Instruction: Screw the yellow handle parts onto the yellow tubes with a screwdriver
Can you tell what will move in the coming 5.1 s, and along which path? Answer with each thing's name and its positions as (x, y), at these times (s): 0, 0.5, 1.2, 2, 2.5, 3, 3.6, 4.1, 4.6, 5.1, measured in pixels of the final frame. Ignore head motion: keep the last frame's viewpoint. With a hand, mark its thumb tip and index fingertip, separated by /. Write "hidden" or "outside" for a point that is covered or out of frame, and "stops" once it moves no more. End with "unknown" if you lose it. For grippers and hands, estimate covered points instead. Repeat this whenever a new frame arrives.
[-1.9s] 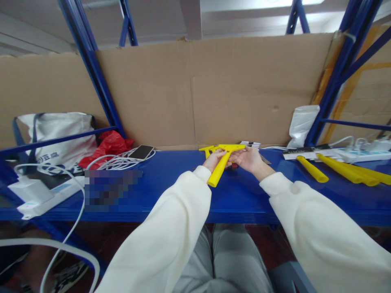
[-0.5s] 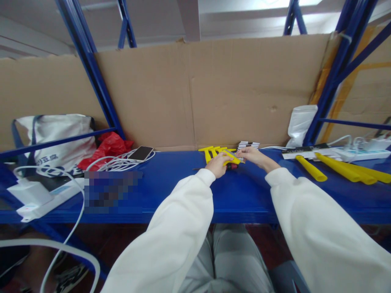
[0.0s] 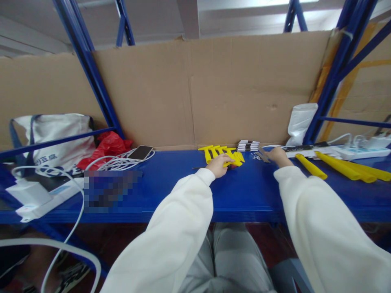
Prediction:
yellow T-shaped scraper handle: (229, 162) (228, 161) (229, 159) (229, 160) (229, 160) (226, 156) (233, 147) (206, 153) stops
left hand: (225, 167)/(236, 163) (226, 166)/(235, 162) (225, 164)/(236, 152) (225, 165)/(235, 155) (226, 165)/(235, 154) (223, 162)/(229, 147) (223, 156)/(230, 146) (204, 155)/(207, 149) (210, 159)/(211, 154) (207, 161)/(212, 157)

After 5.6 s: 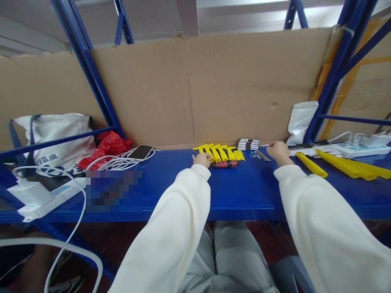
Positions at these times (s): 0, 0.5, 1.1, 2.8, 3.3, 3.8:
yellow T-shaped scraper handle: (312, 165) (315, 168) (258, 137) (222, 150) (206, 146) (209, 156)
black and white packaging card: (298, 151) (294, 152) (249, 128) (218, 145) (222, 145) hidden
left hand: (208, 159)/(212, 156) (212, 157)/(216, 154) (225, 154)/(222, 142) (200, 137)/(210, 139) (199, 145)/(196, 139) (208, 149)/(205, 144)
right hand: (268, 148)/(267, 147) (294, 155)/(295, 151) (255, 139)/(253, 131) (227, 143)/(234, 148) (231, 139)/(239, 145) unknown

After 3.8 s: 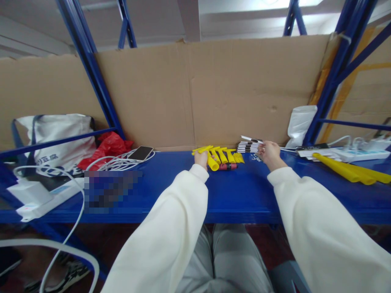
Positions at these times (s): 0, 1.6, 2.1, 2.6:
left hand: (208, 151)/(205, 146) (213, 151)/(214, 148) (213, 151)/(217, 150) (213, 148)/(216, 152)

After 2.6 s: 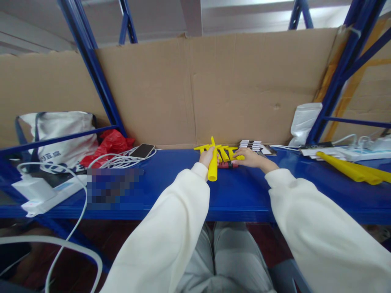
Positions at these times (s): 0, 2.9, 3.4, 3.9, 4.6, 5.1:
red and black screwdriver: (225, 165) hidden hidden (249, 141) stops

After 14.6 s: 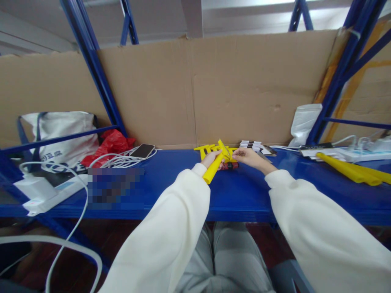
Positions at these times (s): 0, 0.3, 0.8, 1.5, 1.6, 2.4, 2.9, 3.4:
right hand: (228, 157)/(233, 157) (228, 158)/(233, 157) (231, 158)/(234, 158) (234, 155)/(236, 156) (237, 154)/(239, 155) (257, 154)/(254, 155) (239, 145)/(230, 150) (244, 145)/(234, 148)

